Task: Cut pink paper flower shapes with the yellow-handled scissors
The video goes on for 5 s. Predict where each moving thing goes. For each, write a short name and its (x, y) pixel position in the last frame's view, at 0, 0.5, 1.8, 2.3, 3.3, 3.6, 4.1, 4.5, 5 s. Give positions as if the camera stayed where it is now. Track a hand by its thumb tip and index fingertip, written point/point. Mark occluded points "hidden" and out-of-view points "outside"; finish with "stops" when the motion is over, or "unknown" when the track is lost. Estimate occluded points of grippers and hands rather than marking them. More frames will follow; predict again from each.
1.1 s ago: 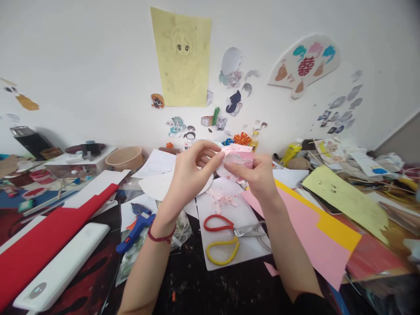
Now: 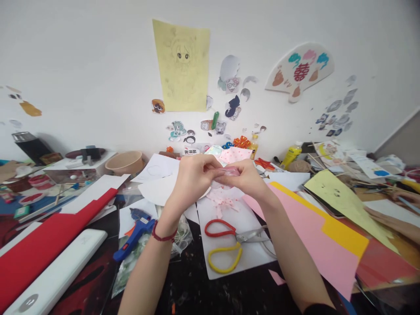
folded pink paper with flower template: (228, 171) (227, 158) (232, 159) (241, 157) (357, 141) (412, 146) outside (376, 179) (367, 186)
scissors with yellow and red handles: (240, 238) (240, 238) (240, 238) (240, 238) (242, 239) (240, 210) (218, 159) (245, 164) (249, 174)
left hand: (223, 170)/(222, 173) (219, 155)/(214, 156) (225, 155)/(221, 157) (222, 152)/(221, 153) (225, 252)/(231, 236) (226, 229)/(230, 208) (241, 171)/(231, 176) (265, 176)/(253, 179) (253, 186)/(245, 182)
right hand: (213, 179)/(229, 184) (220, 165)/(222, 169) (227, 158)/(232, 164) (228, 160)/(232, 163) (339, 145)/(323, 158) (410, 148)/(367, 153) (393, 188)/(389, 182) (350, 194)/(322, 188) (354, 183)/(321, 196)

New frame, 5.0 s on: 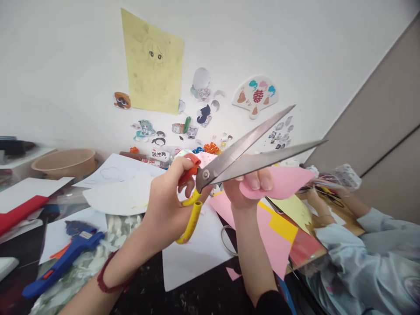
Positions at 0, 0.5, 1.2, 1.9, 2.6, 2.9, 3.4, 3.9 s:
folded pink paper with flower template: (279, 182) (229, 160) (220, 163) (223, 162) (224, 163) stops
left hand: (208, 186)/(199, 182) (209, 181)/(193, 174) (209, 184)/(194, 176) (209, 183)/(193, 175) (208, 185)/(193, 177) (206, 183)/(193, 177) (203, 179)/(191, 174) (205, 184)/(189, 175)
right hand: (269, 179)/(256, 192) (216, 164)/(216, 175) (206, 170)/(206, 178) (210, 168)/(214, 172) (208, 168)/(214, 177) (207, 168)/(215, 180) stops

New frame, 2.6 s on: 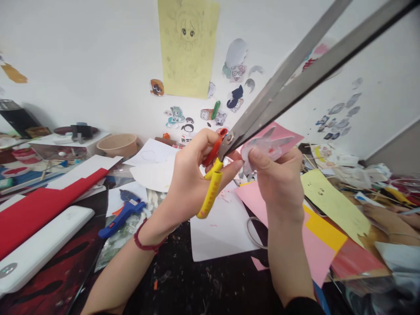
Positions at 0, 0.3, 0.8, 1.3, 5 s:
folded pink paper with flower template: (271, 144) (273, 147) (276, 147) (273, 146) (240, 232)
scissors with yellow and red handles: (229, 141) (233, 141) (233, 142) (229, 141) (235, 177)
left hand: (247, 169)/(232, 158) (244, 166)/(231, 158) (242, 163)/(229, 155) (245, 168)/(228, 156) (217, 222)/(208, 203)
right hand: (249, 150)/(255, 161) (248, 150)/(255, 165) (244, 150)/(255, 166) (248, 149)/(257, 168) (258, 275)/(219, 230)

